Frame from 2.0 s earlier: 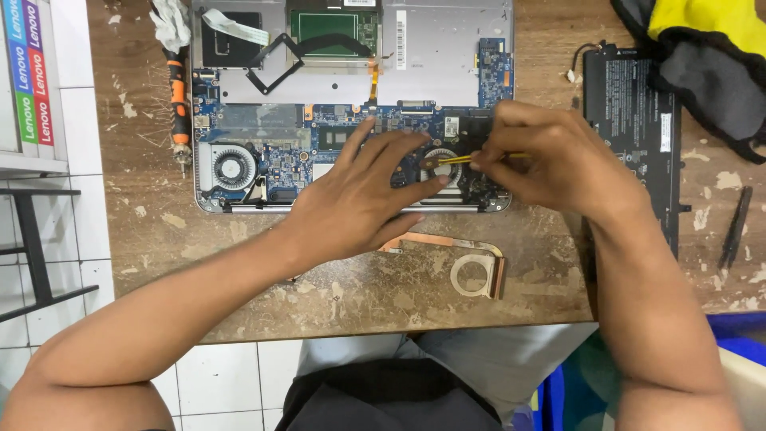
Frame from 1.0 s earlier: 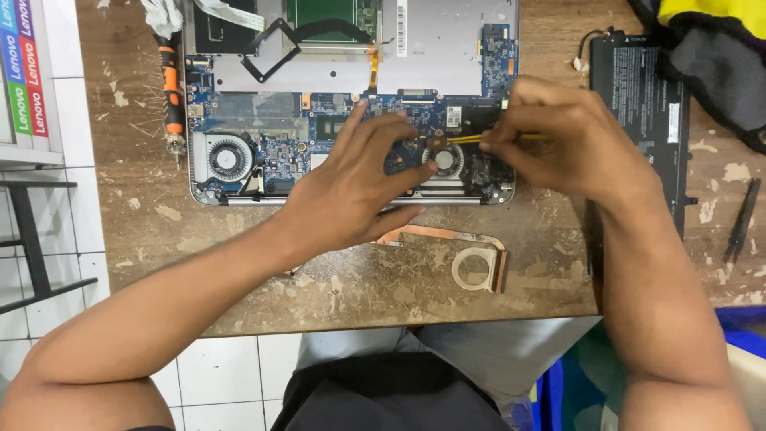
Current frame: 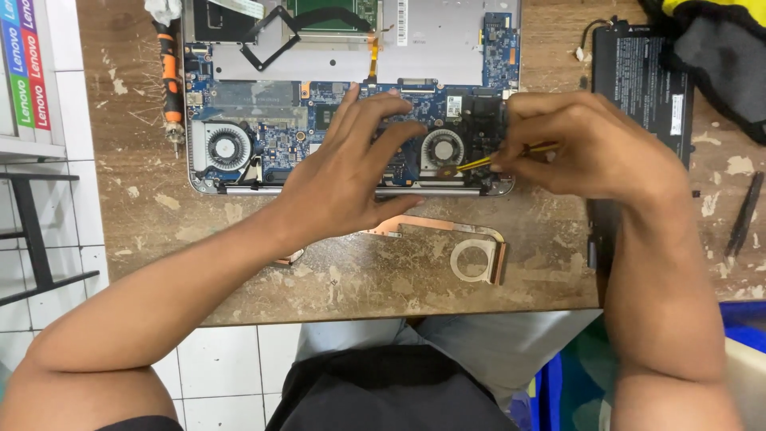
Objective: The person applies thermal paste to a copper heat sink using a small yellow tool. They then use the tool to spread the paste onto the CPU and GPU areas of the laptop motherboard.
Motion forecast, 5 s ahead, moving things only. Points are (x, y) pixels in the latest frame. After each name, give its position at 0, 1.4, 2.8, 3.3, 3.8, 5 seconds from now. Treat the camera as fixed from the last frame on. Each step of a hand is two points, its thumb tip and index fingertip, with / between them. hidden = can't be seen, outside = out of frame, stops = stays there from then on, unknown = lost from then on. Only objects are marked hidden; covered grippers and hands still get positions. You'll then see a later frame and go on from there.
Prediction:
small yellow-handled brush: (494, 159) (505, 129) (481, 142) (474, 143) (481, 156) (486, 157)
left hand: (425, 201)/(420, 130) (423, 205)/(437, 164) (423, 203)/(420, 133) (424, 206)/(418, 134) (423, 205)/(420, 129) (424, 206)/(421, 127)
right hand: (500, 169)/(502, 170) (504, 142)/(518, 141) (479, 155)/(483, 150) (474, 152)/(478, 156) (480, 173)/(486, 170) (486, 172)/(489, 170)

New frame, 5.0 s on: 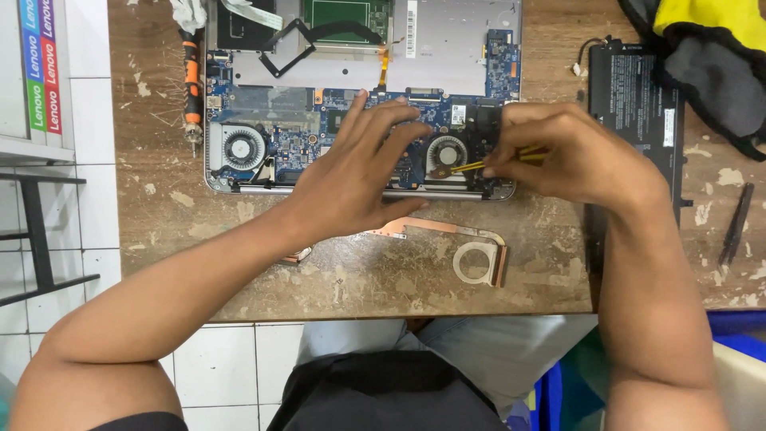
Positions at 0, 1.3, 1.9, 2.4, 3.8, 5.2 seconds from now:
small yellow-handled brush: (488, 163) (486, 141) (491, 139) (503, 142) (491, 143) (489, 141)
left hand: (429, 208)/(427, 133) (430, 206)/(434, 132) (431, 206)/(431, 156) (426, 206)/(435, 168) stops
right hand: (488, 177)/(491, 175) (484, 152)/(492, 152) (490, 152)/(504, 154) (500, 156)/(512, 152) (489, 156)/(502, 154) (490, 151)/(497, 150)

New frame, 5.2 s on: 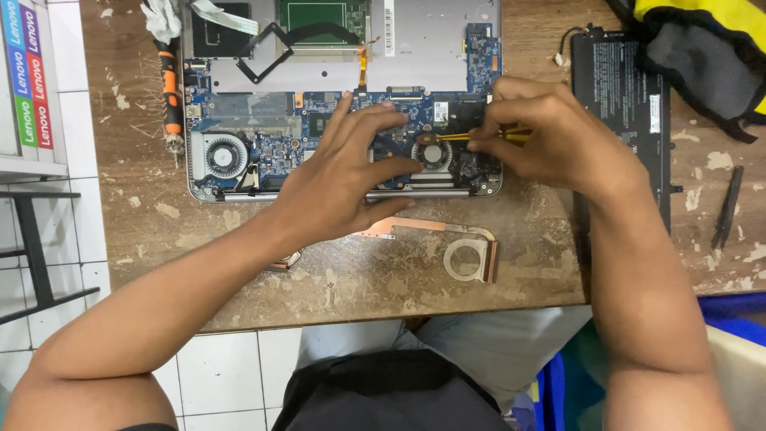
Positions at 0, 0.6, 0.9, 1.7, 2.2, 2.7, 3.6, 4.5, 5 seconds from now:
small yellow-handled brush: (474, 136) (464, 147) (470, 162) (478, 163) (490, 164) (489, 161) (471, 156) (480, 130) (477, 135)
left hand: (415, 207)/(418, 171) (415, 206)/(413, 130) (415, 207)/(412, 131) (415, 207)/(419, 156) (415, 206)/(419, 153) (416, 205)/(420, 144) (414, 206)/(418, 140) (416, 206)/(416, 132) (416, 206)/(417, 133)
right hand: (476, 146)/(483, 145) (465, 156)/(465, 154) (474, 173)/(475, 171) (480, 173)/(483, 169) (492, 175)/(494, 170) (490, 173)/(496, 172) (474, 168)/(477, 165) (480, 142)/(495, 143) (475, 149)/(484, 147)

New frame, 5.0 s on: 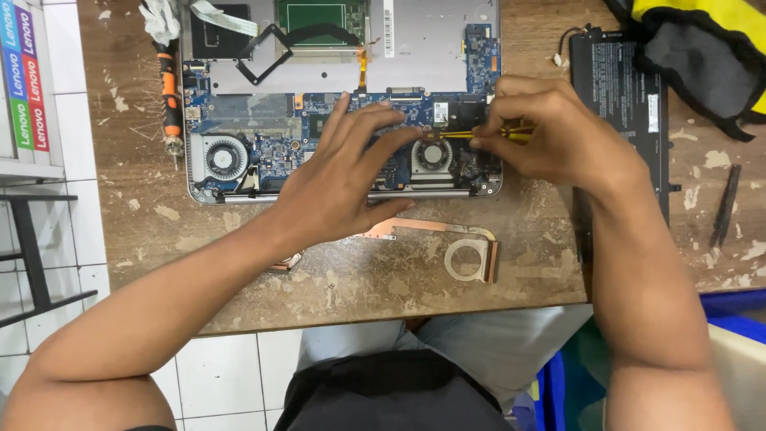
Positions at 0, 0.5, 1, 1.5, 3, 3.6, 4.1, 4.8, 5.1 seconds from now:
small yellow-handled brush: (478, 134) (493, 144) (478, 162) (463, 157) (490, 157) (457, 150) (454, 143) (473, 137) (465, 137)
left hand: (417, 206)/(418, 133) (415, 206)/(416, 153) (414, 208)/(416, 159) (417, 207)/(416, 137) stops
right hand: (475, 148)/(484, 147) (495, 159)/(506, 158) (481, 178)/(486, 172) (463, 168)/(464, 163) (488, 171)/(491, 167) (454, 158)/(459, 159) (451, 151)/(456, 149) (473, 146)/(480, 144) (464, 146)/(473, 144)

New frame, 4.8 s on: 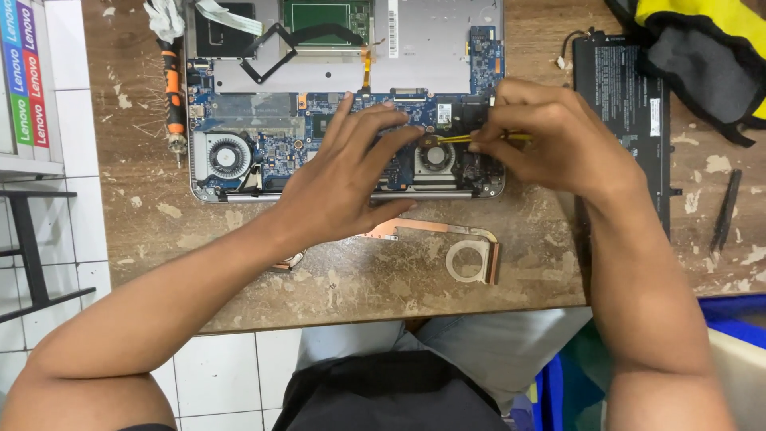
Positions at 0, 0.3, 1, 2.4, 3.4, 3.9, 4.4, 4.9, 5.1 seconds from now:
small yellow-handled brush: (476, 138) (468, 138) (473, 137) (500, 148) (468, 147) (498, 140) (464, 159) (465, 142) (481, 132)
left hand: (420, 207)/(419, 131) (419, 206)/(420, 133) (420, 206)/(419, 133) (416, 207)/(415, 163) (415, 208)/(414, 143) stops
right hand: (476, 147)/(484, 146) (468, 147)/(477, 145) (471, 147)/(480, 150) (501, 161)/(505, 158) (468, 158)/(468, 156) (494, 151)/(514, 154) (465, 165)/(464, 163) (463, 150)/(467, 150) (482, 146)/(491, 147)

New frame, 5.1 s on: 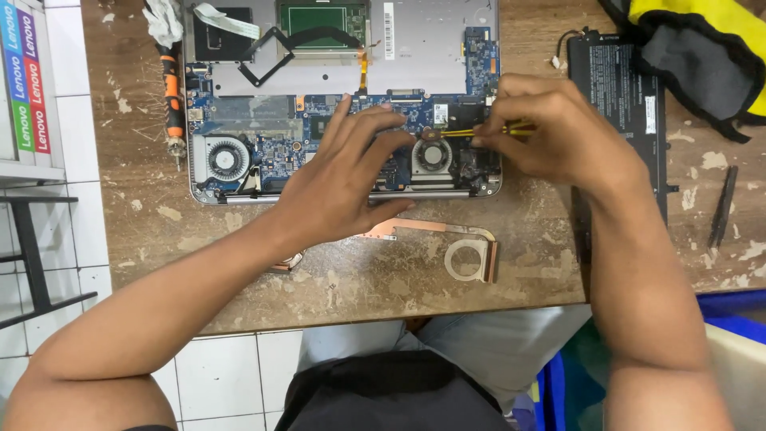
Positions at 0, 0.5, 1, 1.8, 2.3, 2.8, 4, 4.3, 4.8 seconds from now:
small yellow-handled brush: (478, 132) (465, 159) (464, 135) (497, 144) (475, 136) (476, 150) (478, 148) (471, 145) (492, 147)
left hand: (415, 207)/(411, 142) (415, 208)/(412, 140) (414, 208)/(412, 140) (415, 208)/(412, 142) (414, 210)/(413, 145) (415, 210)/(413, 145) (413, 209)/(417, 177) (413, 209)/(417, 175) (411, 209)/(413, 172)
right hand: (478, 146)/(487, 146) (466, 170)/(471, 171) (460, 140)/(467, 139) (495, 156)/(501, 154) (476, 148)/(481, 148) (478, 163)/(478, 159) (475, 162)/(486, 161) (472, 155)/(475, 154) (494, 163)/(502, 159)

